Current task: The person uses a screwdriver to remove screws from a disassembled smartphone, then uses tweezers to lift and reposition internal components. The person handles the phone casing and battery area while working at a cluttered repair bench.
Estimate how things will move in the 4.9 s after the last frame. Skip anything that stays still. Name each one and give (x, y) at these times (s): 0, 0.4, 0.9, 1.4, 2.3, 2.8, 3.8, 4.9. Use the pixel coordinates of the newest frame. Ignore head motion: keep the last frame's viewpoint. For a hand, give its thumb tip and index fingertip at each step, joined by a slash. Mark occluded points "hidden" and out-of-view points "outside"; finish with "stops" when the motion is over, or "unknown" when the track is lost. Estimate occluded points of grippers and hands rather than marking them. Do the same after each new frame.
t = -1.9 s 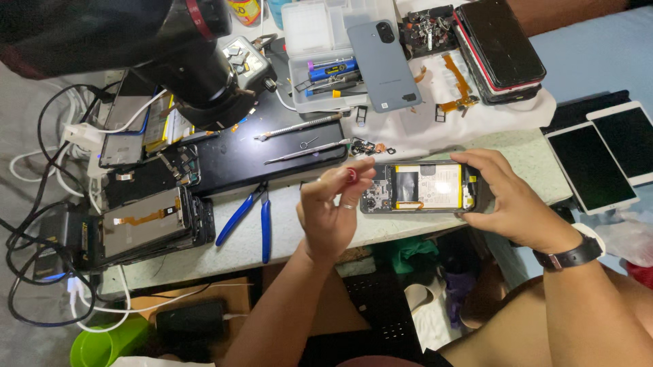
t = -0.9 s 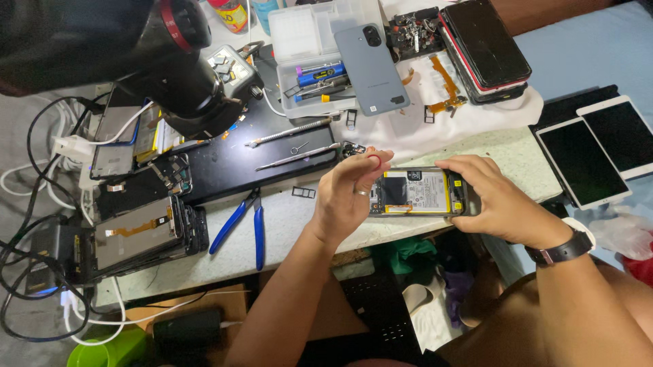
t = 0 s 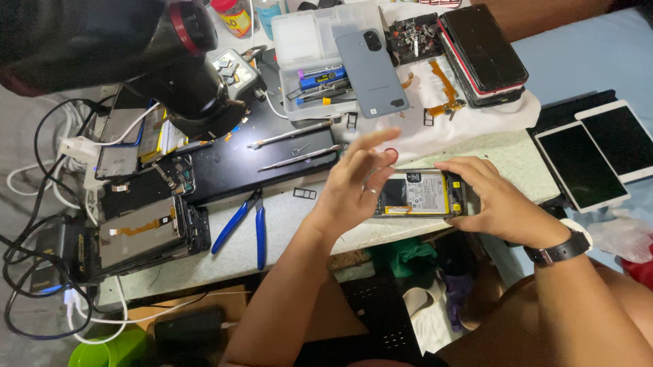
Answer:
precision screwdriver with red cap: (386, 163) (378, 165) (385, 161) (385, 162) (381, 162) (379, 164) (349, 162) (339, 158)
left hand: (391, 170)/(385, 159) (395, 166)/(379, 154) (393, 167)/(390, 143) (387, 173)/(385, 152) (387, 172)/(383, 147) (384, 174)/(377, 151) (362, 164)/(333, 141) (355, 163)/(319, 140)
right hand: (452, 224)/(438, 167) (454, 223)/(437, 166) (456, 223)/(440, 166) (454, 223)/(439, 164) (459, 225)/(440, 164) (407, 188)/(403, 164) (379, 193)/(383, 188) (388, 184)/(390, 179)

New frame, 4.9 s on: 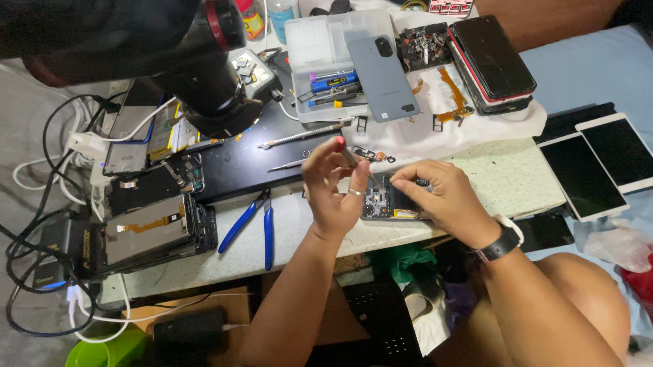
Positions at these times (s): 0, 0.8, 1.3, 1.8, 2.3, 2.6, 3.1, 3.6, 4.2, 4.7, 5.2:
precision screwdriver with red cap: (352, 159) (365, 186) (377, 188) (395, 186) (397, 182) (402, 185) (391, 183) (399, 188) (393, 184) stops
left hand: (366, 164)/(333, 140) (376, 196)/(359, 182) (383, 198)/(374, 184) (394, 198)/(392, 182) (397, 191)/(395, 177) (401, 194)/(401, 181) (403, 193)/(392, 176) (409, 194)/(403, 183) (403, 194)/(396, 176) stops
right hand: (398, 185)/(399, 181) (397, 226)/(405, 173) (398, 225)/(405, 173) (399, 226)/(405, 180) (395, 225)/(398, 181) (395, 217)/(393, 191) (393, 217)/(394, 196) (396, 213)/(395, 195) (395, 215)/(392, 193) (402, 208)/(394, 194) (402, 207)/(393, 196)

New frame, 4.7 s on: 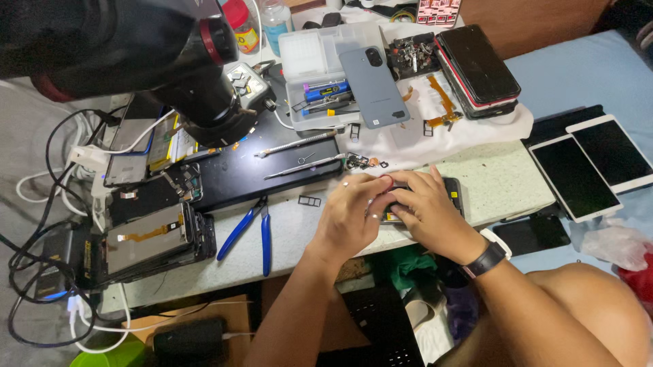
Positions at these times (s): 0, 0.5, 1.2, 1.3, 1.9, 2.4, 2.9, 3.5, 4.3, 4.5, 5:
precision screwdriver with red cap: (385, 188) (383, 189) (360, 188) (351, 186) (348, 185) (349, 187) (359, 197) (336, 196) (356, 205) (364, 211) (372, 210)
left hand: (389, 199)/(384, 182) (390, 198)/(385, 178) (373, 189)/(349, 174) (364, 186)/(335, 172) (352, 179)/(318, 166) (356, 194)/(334, 176) (366, 206)/(354, 193) (343, 201)/(326, 193) (361, 212)/(351, 204) (369, 214)/(362, 204) (377, 217)/(372, 204)
right hand: (394, 212)/(386, 199) (394, 212)/(385, 201) (384, 217)/(387, 208) (383, 217)/(388, 212) (383, 203)/(389, 201) (390, 226)/(388, 195) (392, 230)/(388, 186) (390, 229)/(387, 182) (391, 229)/(388, 186) (393, 231)/(389, 189) (455, 135)/(459, 105)

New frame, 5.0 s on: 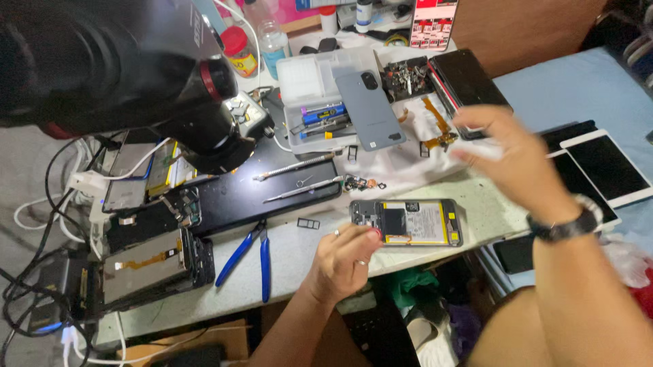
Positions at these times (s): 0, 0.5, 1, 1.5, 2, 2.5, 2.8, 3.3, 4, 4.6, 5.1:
precision screwdriver with red cap: (373, 236) (376, 232) (374, 243) (372, 243) (371, 254) (369, 244) (366, 239) (377, 239) (369, 231) (380, 225) (376, 230)
left hand: (378, 242)/(374, 230) (373, 239)/(377, 229) (368, 249)/(371, 235) (377, 247)/(371, 239) (377, 256)/(371, 250) (371, 249)/(367, 240) (369, 242)/(365, 234) (371, 251)/(371, 237) (381, 241)/(374, 215) (361, 249)/(383, 214) (373, 241)/(376, 217)
right hand: (454, 158)/(457, 128) (488, 54)/(465, 20) (477, 33)/(447, 18) (479, 39)/(460, 9) (479, 37)/(461, 9) (487, 24)/outside (492, 61)/(480, 54) (388, 252)/(380, 230) (384, 254)/(378, 237) (379, 250)/(378, 238) (378, 251)/(378, 241)

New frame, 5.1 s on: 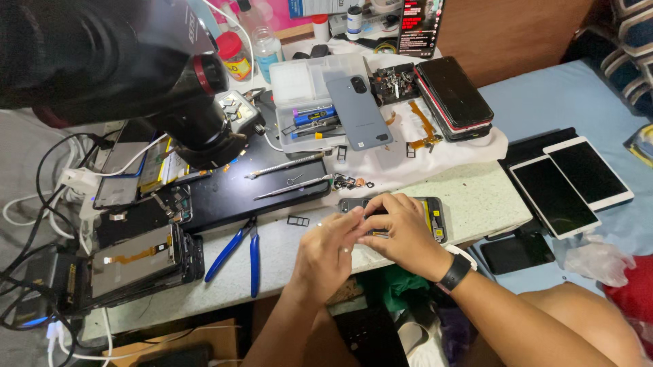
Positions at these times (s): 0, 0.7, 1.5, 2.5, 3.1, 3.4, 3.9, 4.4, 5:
precision screwdriver with red cap: (358, 218) (357, 219) (352, 215) (354, 213) (328, 211) (317, 208) (310, 207) (329, 209) (326, 207)
left hand: (356, 230)/(358, 205) (361, 232)/(358, 210) (348, 225)/(349, 203) (358, 233)/(351, 202) (345, 217)/(313, 189) (337, 206)/(295, 188) (333, 209)/(290, 190) (346, 215)/(314, 194) (342, 212)/(310, 191)
right hand: (362, 243)/(362, 233) (363, 240)/(363, 231) (360, 242)/(361, 231) (362, 240)/(360, 230) (356, 238)/(360, 231) (359, 234)/(368, 226) (409, 145)/(404, 144) (466, 40)/(429, 25) (457, 41)/outside

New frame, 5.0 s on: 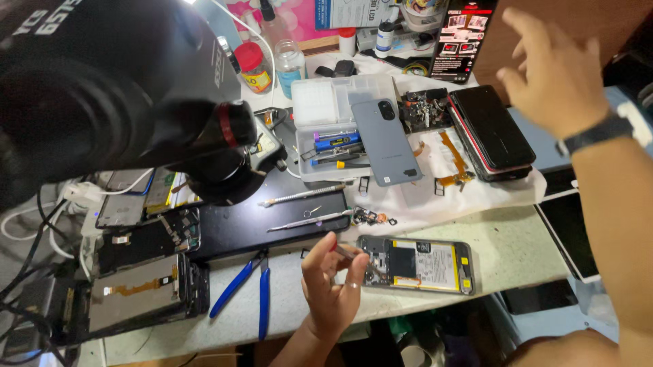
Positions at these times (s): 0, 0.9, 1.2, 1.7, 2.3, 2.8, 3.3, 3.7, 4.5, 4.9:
precision screwdriver with red cap: (348, 255) (322, 280) (335, 279) (342, 279) (371, 275) (373, 272) (366, 267) (368, 267) (363, 267) (375, 271)
left hand: (364, 259)/(332, 237) (333, 281)/(301, 265) (345, 281)/(324, 266) (354, 281)/(339, 269) (367, 282)/(377, 263) (370, 279)/(373, 260) (373, 275)/(369, 249) (363, 279)/(371, 254) (368, 280)/(366, 254) (364, 285)/(379, 261)
right hand: (503, 76)/(510, 25) (405, 301)/(397, 252) (403, 303)/(394, 250) (405, 303)/(396, 251) (404, 302)/(396, 257) (364, 300)/(366, 252) (367, 292)/(364, 253) (364, 292)/(364, 256) (366, 291)/(364, 252) (366, 288)/(365, 251)

